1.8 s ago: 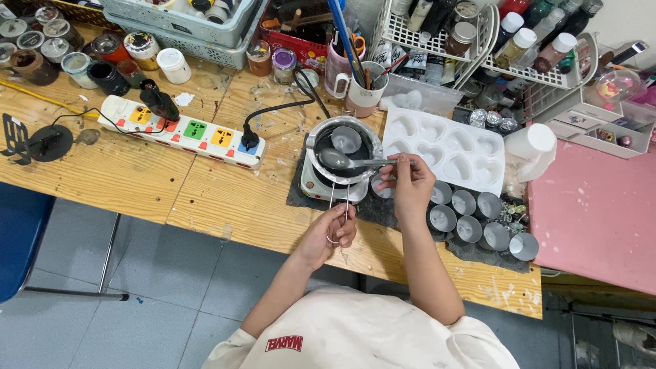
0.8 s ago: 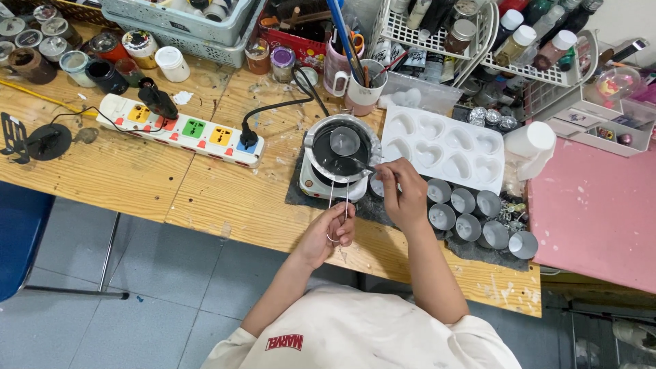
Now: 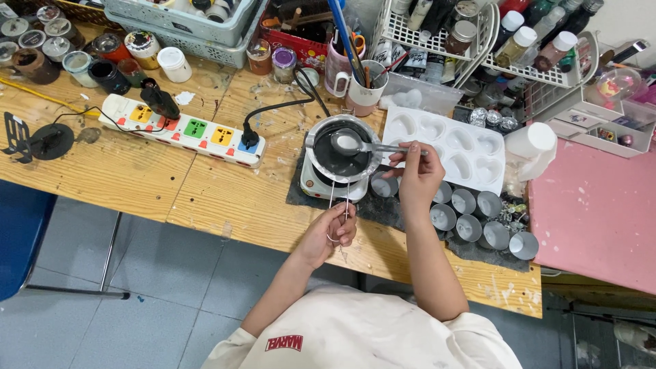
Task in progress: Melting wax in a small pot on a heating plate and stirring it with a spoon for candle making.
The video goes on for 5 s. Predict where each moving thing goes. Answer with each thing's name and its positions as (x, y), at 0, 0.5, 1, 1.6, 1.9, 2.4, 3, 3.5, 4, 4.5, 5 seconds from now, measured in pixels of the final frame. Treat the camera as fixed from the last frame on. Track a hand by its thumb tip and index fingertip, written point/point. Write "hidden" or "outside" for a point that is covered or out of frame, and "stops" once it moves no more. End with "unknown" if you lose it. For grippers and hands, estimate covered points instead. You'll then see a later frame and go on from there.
metal spoon: (375, 148) (378, 141) (367, 168) (381, 142) (378, 133) (352, 135) (357, 129) (347, 127) (327, 122) (317, 136) (353, 127)
left hand: (340, 204)/(350, 216) (340, 206)/(349, 217) (339, 204)/(349, 216) (338, 205)/(349, 217) (334, 203)/(352, 213) (320, 194)/(348, 203) (322, 197)/(346, 202) (315, 191)/(337, 201) (312, 186)/(336, 202) (305, 181)/(332, 200) (307, 181)/(320, 202)
right hand: (415, 145)/(403, 146) (416, 151)/(406, 149) (385, 161)/(379, 164) (417, 145)/(408, 142) (400, 143)/(396, 141) (360, 128)/(363, 124) (363, 131)/(368, 131) (349, 115)/(356, 114) (328, 112)/(332, 108) (325, 141)/(321, 135) (377, 135)/(363, 133)

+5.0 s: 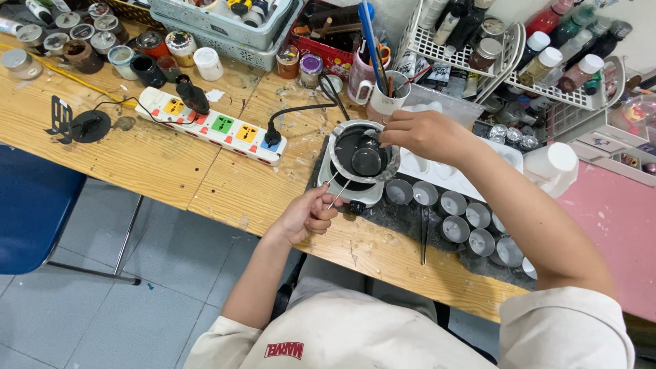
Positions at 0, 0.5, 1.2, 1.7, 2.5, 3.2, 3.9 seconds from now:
metal spoon: (375, 134) (395, 145) (381, 149) (386, 151) (378, 161) (375, 135) (364, 130)
left hand: (325, 184)/(336, 205) (331, 191)/(338, 213) (335, 191)/(344, 214) (334, 191)/(345, 213) (337, 193)/(349, 214) (354, 200)/(371, 219) (348, 195)/(361, 221)
right hand: (399, 144)/(385, 141) (407, 153)/(407, 145) (403, 156)/(388, 150) (409, 169)/(396, 160) (380, 157)/(392, 158) (379, 127)/(390, 133) (361, 121)/(369, 120)

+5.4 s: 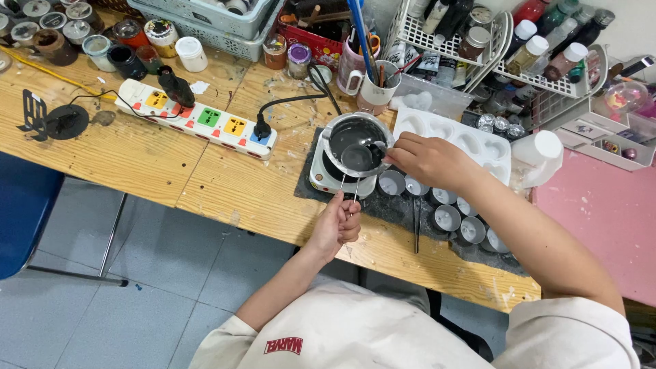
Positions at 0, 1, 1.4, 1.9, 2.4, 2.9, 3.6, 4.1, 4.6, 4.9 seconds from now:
metal spoon: (381, 149) (370, 152) (362, 164) (372, 161) (366, 123) (356, 112) (351, 150) (345, 113) (336, 127) (342, 136)
left hand: (338, 190)/(348, 213) (340, 190)/(351, 215) (337, 188)/(348, 214) (323, 177)/(336, 200) (304, 146)/(303, 145) stops
right hand: (388, 164)/(393, 156) (380, 140)/(377, 155) (371, 171)/(371, 165) (380, 167)/(380, 160) (371, 118)/(373, 117) (359, 109)/(363, 105) (362, 156)/(359, 149) (349, 109)/(351, 107) (342, 125)/(346, 118) (357, 143)/(350, 136)

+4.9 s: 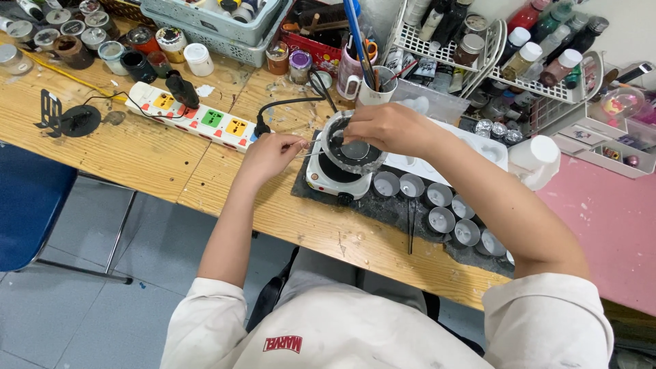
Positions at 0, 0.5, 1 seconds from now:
metal spoon: (340, 138) (376, 152) (376, 151)
left hand: (303, 145)/(306, 145) (304, 157)/(306, 157) (315, 187)/(320, 184)
right hand: (355, 145)/(348, 138) (387, 144)/(387, 141) (416, 132)/(403, 141)

